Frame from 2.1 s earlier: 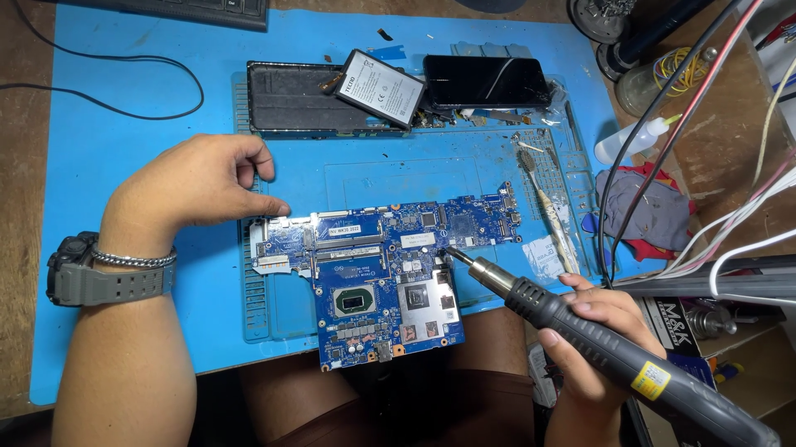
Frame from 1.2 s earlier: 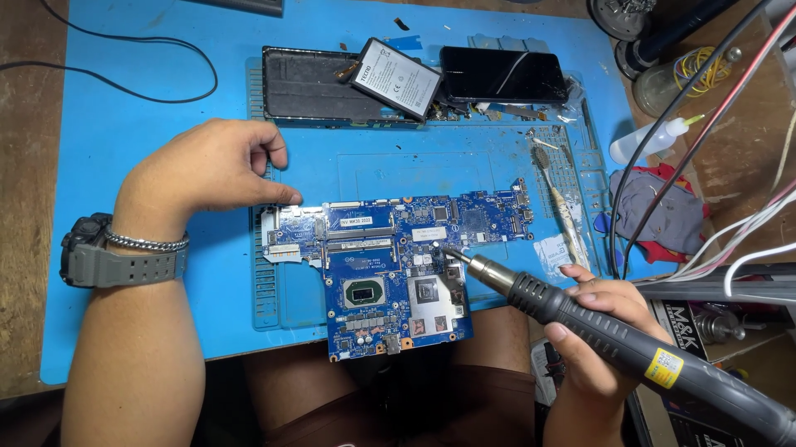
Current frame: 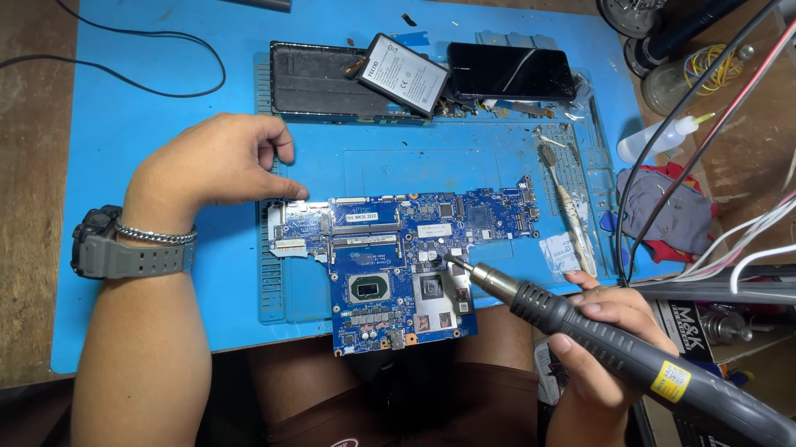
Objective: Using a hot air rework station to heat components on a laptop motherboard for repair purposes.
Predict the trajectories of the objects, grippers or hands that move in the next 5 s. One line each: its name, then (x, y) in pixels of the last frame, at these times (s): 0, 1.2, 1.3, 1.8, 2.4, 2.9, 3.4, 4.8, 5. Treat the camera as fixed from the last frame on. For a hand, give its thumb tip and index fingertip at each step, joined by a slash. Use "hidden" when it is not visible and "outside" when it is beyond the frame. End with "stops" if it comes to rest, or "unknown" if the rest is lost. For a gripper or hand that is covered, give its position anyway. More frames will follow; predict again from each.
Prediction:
black hot air gun with metal nozzle and yellow label: (609, 345) (610, 352) (613, 348) (610, 353) (606, 361) (589, 361) (591, 362) (610, 367) (622, 356)
left hand: (303, 198)/(284, 169) (303, 198)/(284, 168) (303, 197)/(285, 168) (298, 202)/(282, 170) (297, 206)/(276, 173) (306, 208)/(288, 177) (299, 217)/(279, 188) (310, 207)/(290, 176) (311, 208)/(291, 176)
right hand: (559, 338)/(586, 315) (557, 338)/(585, 317) (559, 337)/(587, 314) (552, 348)/(578, 320) (552, 349)/(575, 326) (535, 355)/(562, 329) (538, 353)/(563, 330) (561, 356)/(595, 335) (572, 342)/(607, 323)

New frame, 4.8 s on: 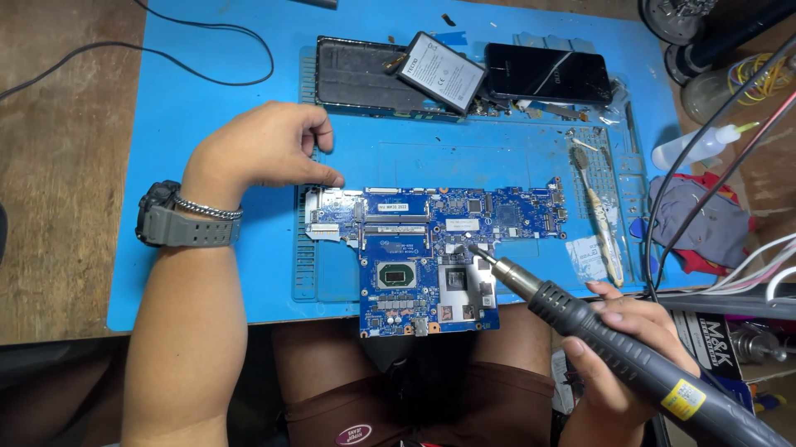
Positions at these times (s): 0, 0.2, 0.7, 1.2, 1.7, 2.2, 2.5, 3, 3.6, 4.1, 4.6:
black hot air gun with metal nozzle and yellow label: (618, 351) (631, 342) (641, 351) (650, 344) (652, 338) (627, 360) (632, 361) (608, 363) (590, 361) (595, 378) (601, 391)
right hand: (571, 339)/(606, 321) (582, 326)/(618, 310) (592, 333)/(629, 317) (603, 323)/(642, 313) (604, 321)/(643, 307) (576, 346)/(611, 326) (579, 348)/(613, 329) (553, 351)/(585, 328) (537, 353)/(568, 329) (542, 369)/(568, 343) (549, 383)/(575, 355)

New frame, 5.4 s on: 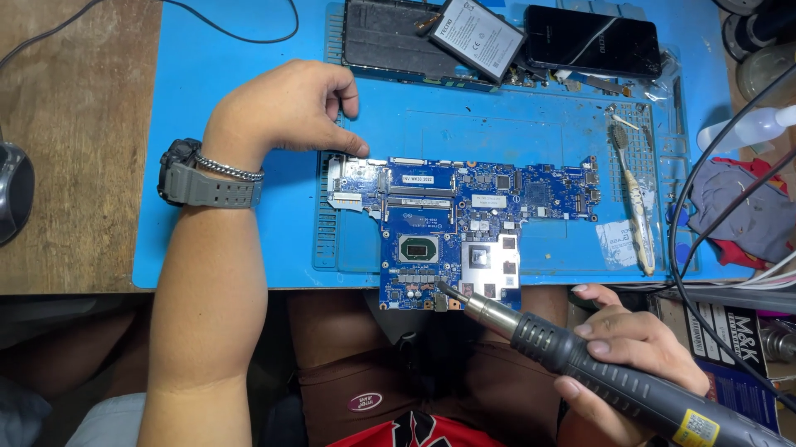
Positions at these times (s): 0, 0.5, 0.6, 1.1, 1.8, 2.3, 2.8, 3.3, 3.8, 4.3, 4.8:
black hot air gun with metal nozzle and yellow label: (619, 385) (567, 379) (568, 380) (576, 392) (562, 388) (559, 381) (564, 376) (555, 375) (572, 383) (598, 392) (587, 394)
right hand: (562, 377)/(591, 351) (515, 376)/(539, 347) (514, 378)/(539, 349) (520, 390)/(545, 358) (505, 390)/(529, 358) (503, 378)/(527, 351) (508, 375)/(534, 345) (499, 372)/(526, 344) (518, 384)/(543, 351) (543, 390)/(570, 362) (532, 391)/(554, 361)

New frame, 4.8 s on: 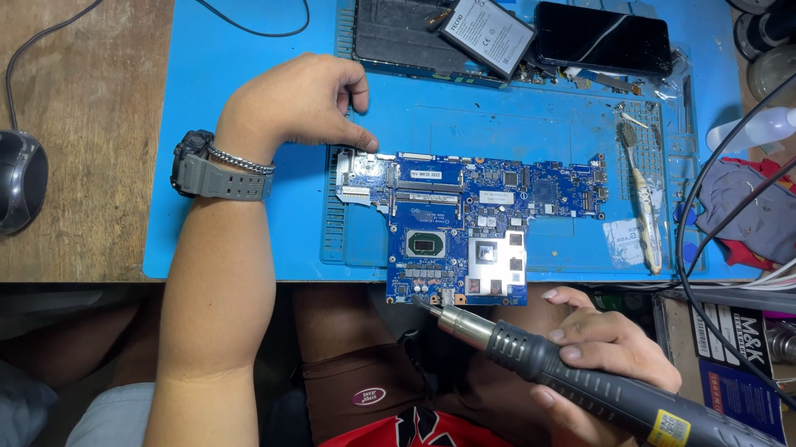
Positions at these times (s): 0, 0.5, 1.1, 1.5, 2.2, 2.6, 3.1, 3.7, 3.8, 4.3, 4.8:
black hot air gun with metal nozzle and yellow label: (596, 390) (568, 354) (585, 347) (593, 356) (569, 325) (569, 327) (574, 326) (573, 316) (583, 321) (618, 332) (609, 327)
left hand: (374, 150)/(358, 116) (375, 151)/(358, 115) (374, 150)/(357, 115) (374, 149)/(357, 115) (375, 151)/(357, 115) (375, 152)/(357, 116) (374, 150)/(356, 116) (375, 149)/(359, 115) (376, 150)/(361, 116) (376, 190)/(379, 163) (376, 190)/(377, 164)
right hand: (540, 387)/(563, 357) (514, 351)/(541, 324) (532, 346)/(559, 317) (538, 353)/(566, 324) (517, 322)/(543, 292) (518, 324)/(546, 294) (520, 322)/(546, 291) (522, 313)/(550, 283) (529, 317)/(558, 287) (563, 325)/(597, 296) (555, 321)/(589, 293)

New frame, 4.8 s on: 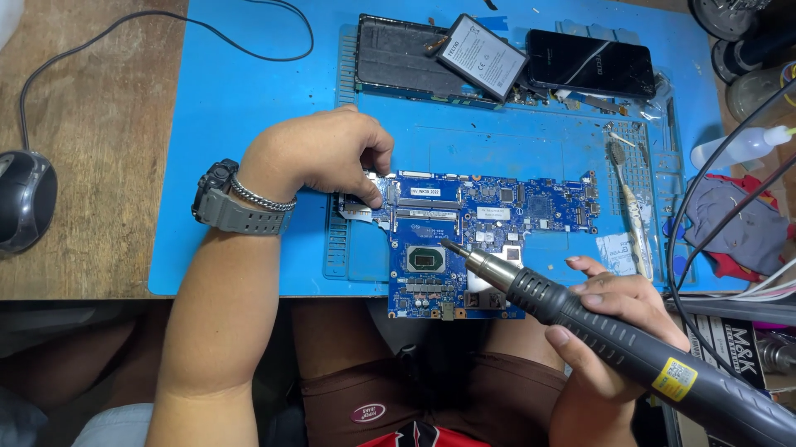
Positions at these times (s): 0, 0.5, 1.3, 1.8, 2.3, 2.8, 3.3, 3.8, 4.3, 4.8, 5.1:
black hot air gun with metal nozzle and yellow label: (607, 338) (597, 335) (600, 327) (612, 335) (614, 336) (616, 355) (601, 362) (610, 365) (624, 370) (630, 375) (640, 377)
left hand: (378, 207)/(379, 182) (379, 206)/(375, 178) (377, 160)/(372, 165) (377, 158)/(377, 162) (378, 160)/(366, 160) (373, 157)/(377, 154) stops
right hand: (555, 333)/(587, 305) (546, 334)/(577, 304) (549, 321)/(577, 295) (562, 328)/(591, 303) (564, 329)/(595, 306) (564, 349)/(592, 323) (553, 355)/(580, 329) (558, 359)/(585, 333) (572, 365)/(601, 336) (578, 368)/(607, 340) (585, 368)/(615, 342)

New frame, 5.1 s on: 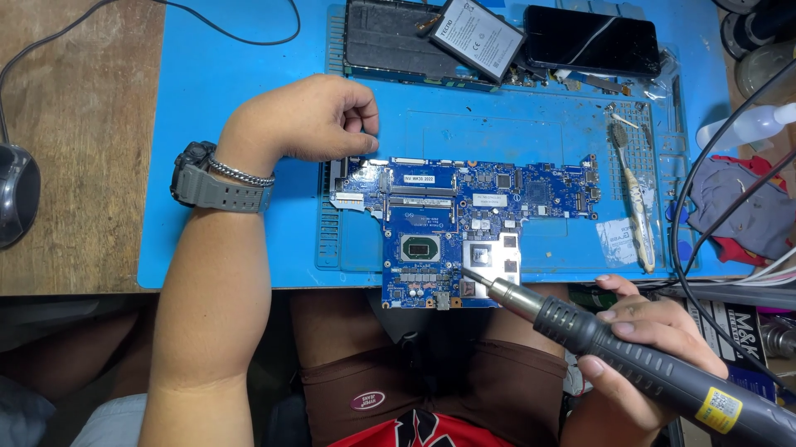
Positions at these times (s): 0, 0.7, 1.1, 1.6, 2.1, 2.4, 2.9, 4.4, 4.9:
black hot air gun with metal nozzle and yellow label: (642, 366) (645, 371) (641, 370) (640, 369) (636, 371) (631, 369) (628, 363) (628, 377) (616, 380)
right hand: (585, 358)/(616, 331) (589, 363)/(620, 336) (587, 363)/(618, 334) (586, 361)/(616, 335) (581, 365)/(612, 338) (578, 363)/(608, 336) (575, 357)/(607, 330) (573, 369)/(600, 342) (563, 372)/(591, 347)

